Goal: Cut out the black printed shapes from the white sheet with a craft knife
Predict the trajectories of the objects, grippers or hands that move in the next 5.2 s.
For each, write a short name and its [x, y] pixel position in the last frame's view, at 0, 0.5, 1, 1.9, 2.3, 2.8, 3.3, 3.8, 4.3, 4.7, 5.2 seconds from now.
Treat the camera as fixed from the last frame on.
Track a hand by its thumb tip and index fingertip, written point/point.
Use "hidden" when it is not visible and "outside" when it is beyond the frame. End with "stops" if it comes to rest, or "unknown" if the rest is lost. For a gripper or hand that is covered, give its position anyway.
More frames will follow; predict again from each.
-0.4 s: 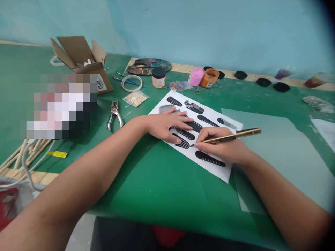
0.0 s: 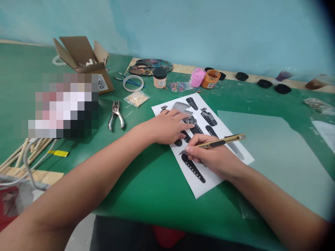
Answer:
gold craft knife: [215, 143] [214, 138] [213, 139] [214, 144] [214, 144] [215, 148] [215, 146] [215, 142] [226, 134] [220, 148] [201, 140]
white sheet with black printed shapes: [201, 139] [199, 142] [199, 142] [199, 142] [199, 142] [199, 142] [199, 142] [199, 142] [198, 143] [193, 150] [191, 152]
black striped paper cutout: [177, 142] [175, 136] [175, 136] [175, 136] [175, 136] [175, 136] [175, 136] [175, 136] [175, 137] [169, 135] [169, 134]
left hand: [183, 137]/[192, 126] [178, 144]/[194, 128] stops
right hand: [185, 150]/[190, 154] [184, 142]/[187, 144] [183, 143]/[186, 147] [184, 144]/[188, 149] [183, 144]/[187, 148] [184, 146]/[189, 151] [186, 147]/[188, 151] [187, 147]/[188, 150] [193, 140]/[198, 142] [190, 163]/[194, 162] [173, 142]/[175, 143]

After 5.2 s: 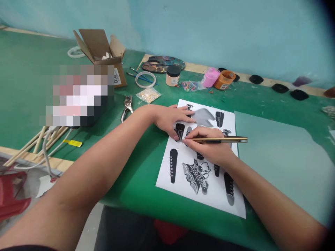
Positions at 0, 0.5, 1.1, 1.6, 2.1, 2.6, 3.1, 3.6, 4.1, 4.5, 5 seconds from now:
gold craft knife: [215, 140] [212, 140] [213, 143] [215, 141] [216, 141] [232, 142] [237, 142] [210, 134] [210, 136] [210, 138] [210, 135]
white sheet with black printed shapes: [203, 151] [203, 151] [203, 151] [203, 151] [203, 151] [199, 158] [196, 160] stops
right hand: [185, 140]/[186, 142] [183, 141]/[184, 142] [183, 143]/[185, 145] [186, 144]/[186, 146] [186, 145]/[186, 145] [198, 148]/[200, 148] [194, 145]/[198, 146] [180, 141]/[183, 143] [179, 142]/[183, 143] [181, 143]/[182, 145] [181, 144]/[183, 145]

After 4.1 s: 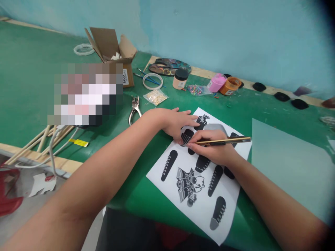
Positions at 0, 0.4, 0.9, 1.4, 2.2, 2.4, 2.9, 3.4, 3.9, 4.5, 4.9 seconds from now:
gold craft knife: [220, 141] [220, 144] [220, 140] [220, 139] [231, 137] [225, 152] [205, 153] [207, 151] [209, 143] [205, 142] [202, 142]
left hand: [181, 145]/[200, 125] [183, 146]/[200, 125] [183, 146]/[200, 125] [181, 145]/[201, 125] [182, 144]/[199, 125] [182, 142]/[196, 120] [175, 142]/[193, 119] [189, 140]/[169, 139] [189, 140]/[183, 137] [190, 139]/[180, 138] [188, 137]/[180, 135]
right hand: [188, 146]/[191, 147] [190, 147]/[191, 148] [191, 148]/[192, 149] [192, 148]/[193, 149] [203, 134]/[203, 136] [203, 133]/[196, 129] [188, 149]/[185, 136] [191, 148]/[189, 141] [191, 145]/[194, 134] [188, 147]/[191, 123] [186, 149]/[187, 127]

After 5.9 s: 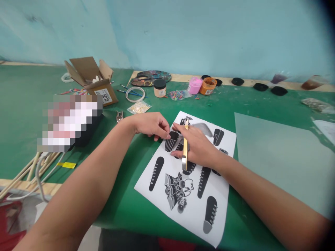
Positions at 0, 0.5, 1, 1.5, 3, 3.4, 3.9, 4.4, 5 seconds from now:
gold craft knife: [186, 145] [195, 144] [212, 143] [210, 144] hidden [216, 137] [199, 143] [213, 138] [207, 157]
white sheet with black printed shapes: [189, 168] [189, 168] [189, 168] [189, 168] [189, 168] [196, 160] [200, 177] [211, 194] [211, 194]
black striped paper cutout: [171, 142] [176, 138] [187, 139] [189, 139] hidden [195, 138] [190, 137] [196, 135] [182, 160]
left hand: [170, 139]/[165, 140] [174, 137]/[168, 139] [180, 135]/[181, 137] [181, 136]/[182, 138] [172, 138]/[177, 140] [169, 154]/[173, 155] [166, 185]/[168, 182] [179, 161]/[178, 154] [176, 157]/[178, 157]
right hand: [172, 153]/[171, 125] [177, 142]/[177, 127] [186, 130]/[187, 137] [186, 131]/[190, 138] unknown

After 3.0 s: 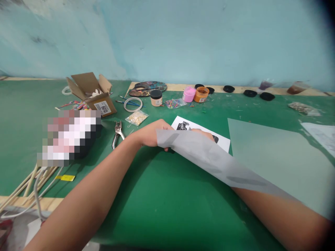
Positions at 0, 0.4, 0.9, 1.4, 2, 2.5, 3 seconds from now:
gold craft knife: hidden [210, 144] [196, 150] [208, 145] [204, 164] [204, 164] [205, 162]
white sheet with black printed shapes: [201, 149] [193, 167] [198, 185] [206, 201] stops
black striped paper cutout: hidden [190, 146] [184, 144] [188, 142] [177, 164] stops
left hand: [169, 146]/[174, 148] [167, 162]/[171, 163] [165, 194]/[167, 191] [177, 168]/[176, 161] [173, 165]/[175, 165] [172, 165]/[176, 167] [168, 165]/[171, 164]

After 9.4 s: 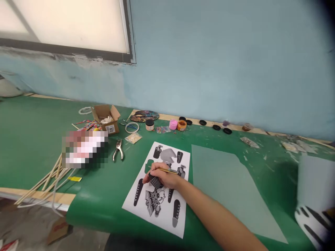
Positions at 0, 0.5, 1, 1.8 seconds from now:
gold craft knife: [167, 171] [174, 164] [176, 165] [212, 199]
black striped paper cutout: [155, 181] [156, 175] [158, 172] hidden
right hand: [150, 171]/[155, 172] [153, 167]/[156, 169] [158, 163]/[159, 166] [209, 187]/[207, 181]

